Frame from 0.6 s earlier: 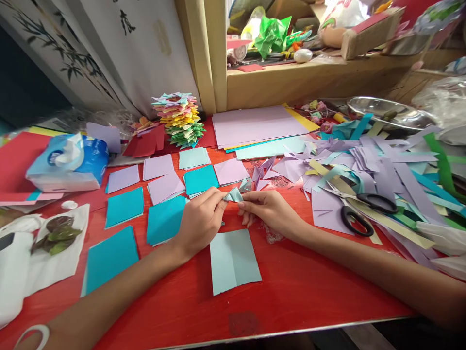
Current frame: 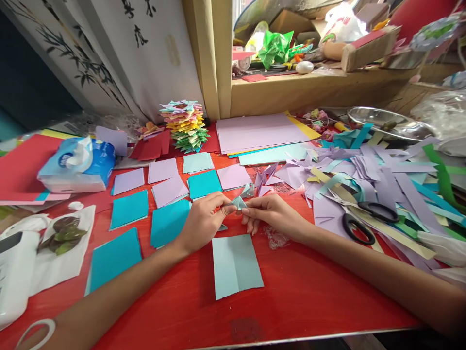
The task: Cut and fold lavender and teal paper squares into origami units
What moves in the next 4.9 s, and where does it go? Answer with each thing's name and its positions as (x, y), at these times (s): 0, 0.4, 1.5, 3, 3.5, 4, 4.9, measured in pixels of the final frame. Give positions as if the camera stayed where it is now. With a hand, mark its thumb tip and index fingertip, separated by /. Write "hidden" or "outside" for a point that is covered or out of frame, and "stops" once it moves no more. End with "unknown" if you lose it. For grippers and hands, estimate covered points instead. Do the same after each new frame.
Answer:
pale teal paper square: (237, 265) (237, 265) (237, 265) (240, 217) (243, 210) (242, 216) (250, 220)
left hand: (237, 205)/(233, 215) (239, 208)/(235, 216) (236, 205)/(234, 221) (235, 205)/(233, 221) (230, 202)/(226, 202) (227, 203)/(225, 205) (234, 224)/(250, 219)
right hand: (240, 211)/(244, 222) (240, 217)/(244, 227) (244, 209)/(253, 225) (243, 209)/(244, 207) (250, 203)/(238, 202) (250, 203)/(238, 209) (250, 204)/(246, 212)

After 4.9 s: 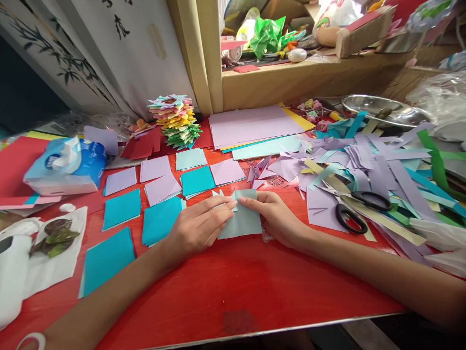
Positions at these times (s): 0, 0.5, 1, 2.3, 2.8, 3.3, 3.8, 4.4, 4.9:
pale teal paper square: (240, 215) (244, 215) (239, 219) (237, 217) (239, 215) (240, 210) (237, 215) (234, 222) (236, 221)
left hand: (225, 219)/(240, 214) (220, 220)/(236, 218) (232, 208)/(229, 212) (230, 199)/(228, 208) (230, 202)/(227, 213) (231, 204)/(221, 217) (228, 203)/(222, 217) (223, 198)/(225, 211) (223, 196)/(226, 206)
right hand: (240, 198)/(237, 207) (238, 204)/(234, 210) (236, 211)/(230, 196) (233, 215)/(228, 220) (235, 209)/(234, 216) (237, 203)/(238, 212) (234, 212)/(235, 220) (241, 207)/(225, 195) (242, 206)/(227, 195)

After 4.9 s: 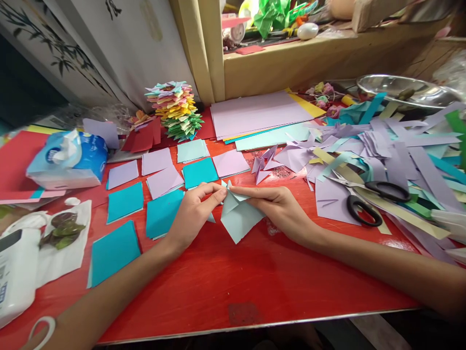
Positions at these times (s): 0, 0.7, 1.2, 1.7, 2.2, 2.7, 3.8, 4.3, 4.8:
pale teal paper square: (240, 214) (239, 217) (241, 216) (241, 217) (240, 224) (234, 204) (242, 197) (247, 211) (242, 203)
left hand: (226, 188)/(229, 199) (230, 193)/(227, 206) (234, 197)/(227, 207) (234, 199)/(228, 207) (235, 199)/(229, 208) (220, 183)/(217, 194) (235, 195)/(236, 200) (248, 224)/(238, 234) (239, 200)/(243, 201)
right hand: (246, 198)/(230, 187) (241, 197)/(228, 186) (241, 196)/(236, 208) (239, 197)/(234, 206) (237, 204)/(235, 213) (250, 182)/(253, 196) (248, 190)/(237, 197) (250, 200)/(234, 181) (251, 194)/(234, 182)

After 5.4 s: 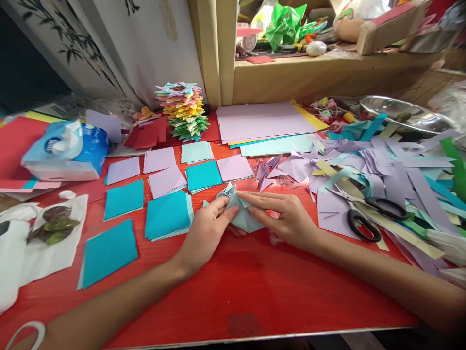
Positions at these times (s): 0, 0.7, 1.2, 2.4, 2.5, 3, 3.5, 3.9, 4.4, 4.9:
pale teal paper square: (245, 212) (249, 214) (250, 215) (251, 216) (251, 216) (255, 219) (247, 221) (247, 185) (248, 201) (248, 212)
left hand: (242, 202)/(248, 203) (243, 208)/(247, 211) (244, 209)/(246, 211) (245, 208)/(247, 207) (245, 209)/(247, 208) (247, 209)/(240, 209) (238, 205)/(235, 216) (233, 199)/(230, 203) (242, 205)/(239, 210) (237, 202)/(238, 196)
right hand: (253, 208)/(234, 195) (251, 202)/(234, 201) (249, 203)/(234, 200) (249, 201)/(234, 205) (249, 201)/(234, 206) (247, 206)/(243, 216) (253, 205)/(256, 211) (255, 204)/(245, 208) (248, 206)/(250, 211) (254, 197)/(243, 188)

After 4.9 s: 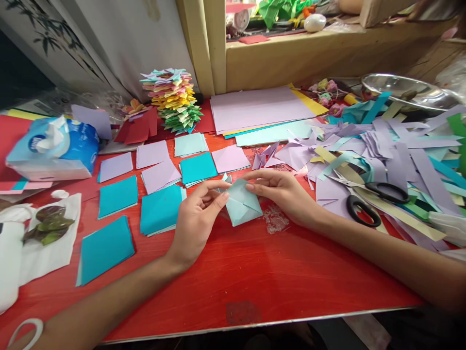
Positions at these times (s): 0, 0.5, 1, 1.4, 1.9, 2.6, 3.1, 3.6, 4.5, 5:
pale teal paper square: (242, 202) (244, 204) (245, 212) (243, 205) (245, 209) (246, 216) (247, 213) (248, 210) (241, 194) (240, 194)
left hand: (230, 193)/(232, 187) (228, 192)/(234, 191) (235, 195)/(236, 197) (235, 195)/(234, 195) (239, 199)/(237, 203) (240, 199)/(238, 203) (241, 201)/(237, 203) (238, 198)/(236, 206) (236, 196)/(233, 193) (226, 191)/(232, 194)
right hand: (248, 187)/(237, 179) (248, 187)/(239, 186) (245, 195)/(236, 194) (245, 190)/(236, 195) (243, 195)/(240, 204) (241, 201)/(242, 211) (242, 197)/(241, 206) (245, 195)/(246, 200) (245, 193)/(240, 190) (254, 190)/(249, 193)

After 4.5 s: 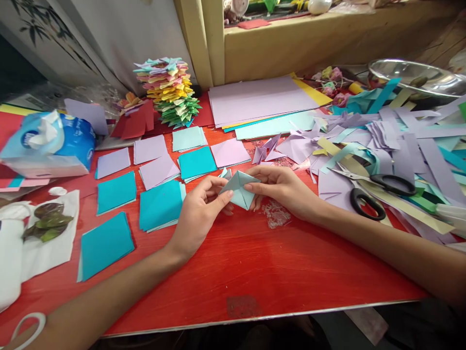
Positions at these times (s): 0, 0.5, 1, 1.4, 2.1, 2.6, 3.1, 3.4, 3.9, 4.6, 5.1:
pale teal paper square: (240, 189) (239, 188) (231, 190) (238, 198) (234, 197) (238, 190) stops
left hand: (235, 190)/(232, 188) (225, 186)/(231, 188) (231, 190)/(226, 172) (235, 192)/(234, 181) (236, 192)/(233, 189) (232, 192)/(232, 188) (231, 190)/(236, 189) (231, 191)/(237, 191) (232, 192)/(238, 189) (234, 192)/(238, 191) (237, 193)/(236, 194)
right hand: (244, 187)/(239, 184) (254, 184)/(248, 187) (245, 193)/(234, 190) (240, 197)/(243, 197) (240, 189)/(244, 192) (245, 185)/(246, 182) (245, 184)/(243, 186) (245, 184)/(243, 185) (244, 186)/(245, 186) stops

